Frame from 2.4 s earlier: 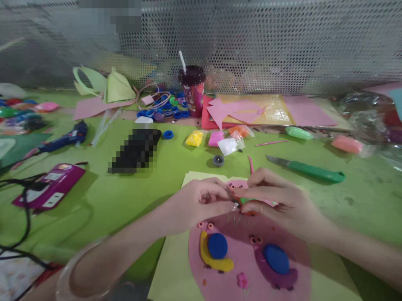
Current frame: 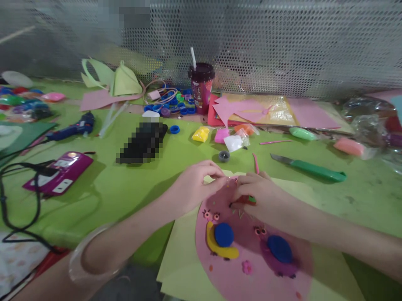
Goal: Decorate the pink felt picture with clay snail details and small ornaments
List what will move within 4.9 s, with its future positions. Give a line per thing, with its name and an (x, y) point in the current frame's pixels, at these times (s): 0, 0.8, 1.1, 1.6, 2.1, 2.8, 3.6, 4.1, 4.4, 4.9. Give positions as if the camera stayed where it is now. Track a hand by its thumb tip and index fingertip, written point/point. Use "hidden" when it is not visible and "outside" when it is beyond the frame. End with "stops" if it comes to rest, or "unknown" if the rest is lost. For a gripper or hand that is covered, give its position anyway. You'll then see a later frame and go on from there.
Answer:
small black clay flower: (231, 205) (232, 204) (232, 205) (237, 197) (242, 189) (232, 204) hidden hidden (235, 208) (235, 208)
left hand: (227, 178)/(227, 185) (228, 183)/(229, 186) (227, 183)/(229, 185) (227, 183)/(228, 185) (227, 180)/(227, 184) (227, 180)/(226, 184) (227, 180)/(226, 185) (228, 178)/(226, 184) (254, 164)/(251, 173) (267, 161)/(264, 162)
right hand: (241, 200)/(235, 208) (248, 203)/(242, 206) (239, 204)/(236, 206) (238, 202)/(233, 203) (244, 188)/(245, 197) (242, 204)/(238, 208) (245, 214)/(254, 226) (250, 212)/(246, 217) (272, 173)/(265, 155) (283, 173)/(268, 174)

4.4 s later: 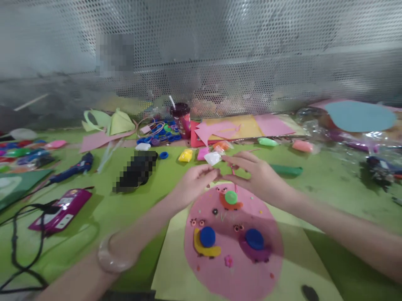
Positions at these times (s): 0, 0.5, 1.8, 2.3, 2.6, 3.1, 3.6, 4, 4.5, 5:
left hand: (219, 169)/(219, 177) (227, 166)/(228, 167) (219, 169)/(224, 166) (231, 179)/(237, 173) (234, 180)/(236, 176) (234, 175)/(234, 173) (228, 168)/(226, 168) (227, 167)/(224, 168) (230, 169)/(232, 170) (224, 166)/(222, 166)
right hand: (227, 173)/(222, 161) (239, 172)/(232, 175) (243, 168)/(239, 169) (242, 182)/(236, 181) (245, 188)/(226, 185) (238, 185)/(226, 176) (233, 178)/(224, 161) (240, 167)/(233, 156) (242, 163)/(235, 162) (240, 171)/(232, 170)

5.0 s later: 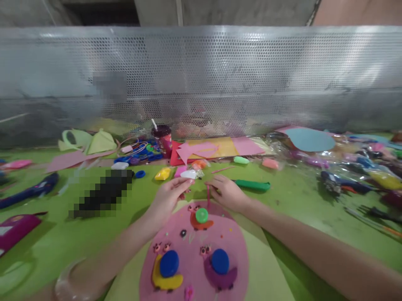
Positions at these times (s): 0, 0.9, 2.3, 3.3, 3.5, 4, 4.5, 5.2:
bag of white clay: (190, 174) (190, 174) (191, 166) (194, 191) (197, 193) (200, 198) (56, 139) (67, 154)
left hand: (193, 182)/(194, 182) (198, 188)/(198, 198) (198, 172)/(196, 163) (198, 177)/(200, 180) (201, 181)/(200, 183) (200, 183)/(200, 191) (33, 123)/(72, 145) (212, 175)/(214, 179)
right hand: (213, 187)/(205, 186) (211, 186)/(204, 184) (217, 180)/(211, 183) (208, 186)/(208, 190) (209, 187)/(210, 192) (210, 186)/(208, 188) (212, 179)/(205, 179) (213, 178)/(212, 178)

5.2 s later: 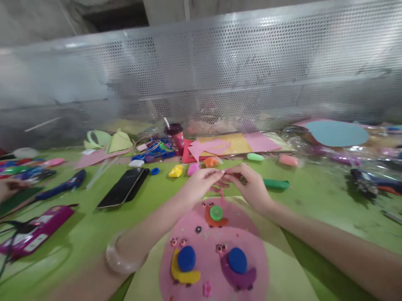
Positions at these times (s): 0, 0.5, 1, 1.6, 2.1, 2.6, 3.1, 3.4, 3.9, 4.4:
left hand: (226, 172)/(229, 177) (216, 177)/(215, 177) (199, 166)/(197, 170) (211, 178)/(209, 187) (235, 209)/(238, 215) (228, 211)/(231, 214) (222, 206)/(228, 206) (221, 200)/(226, 199) (214, 192)/(220, 189) (213, 191)/(216, 190)
right hand: (227, 176)/(226, 175) (224, 176)/(216, 170) (213, 175)/(215, 177) (241, 194)/(242, 196) (248, 206)/(244, 206) (255, 206)/(252, 203) (256, 196)/(248, 189) (253, 194)/(249, 198) (255, 188)/(254, 188) (251, 191)/(248, 193)

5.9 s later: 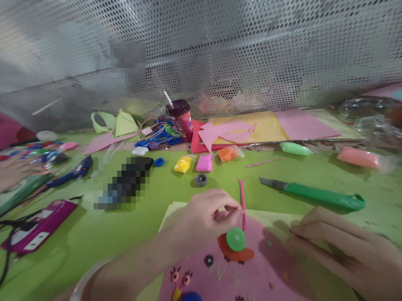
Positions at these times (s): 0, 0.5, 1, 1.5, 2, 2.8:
right hand: (297, 243)/(295, 242) (307, 237)/(294, 237) (309, 236)/(302, 240) (313, 243)/(298, 245) (307, 235)/(294, 241) (307, 235)/(292, 233)

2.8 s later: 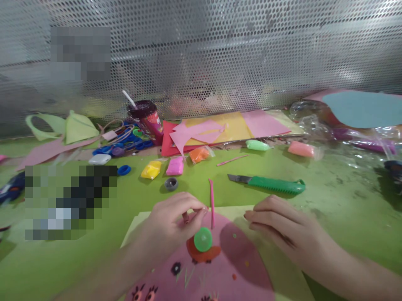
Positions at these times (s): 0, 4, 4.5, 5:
left hand: (198, 211)/(200, 219) (199, 210)/(201, 211) (198, 210)/(201, 209) (196, 211)/(201, 213)

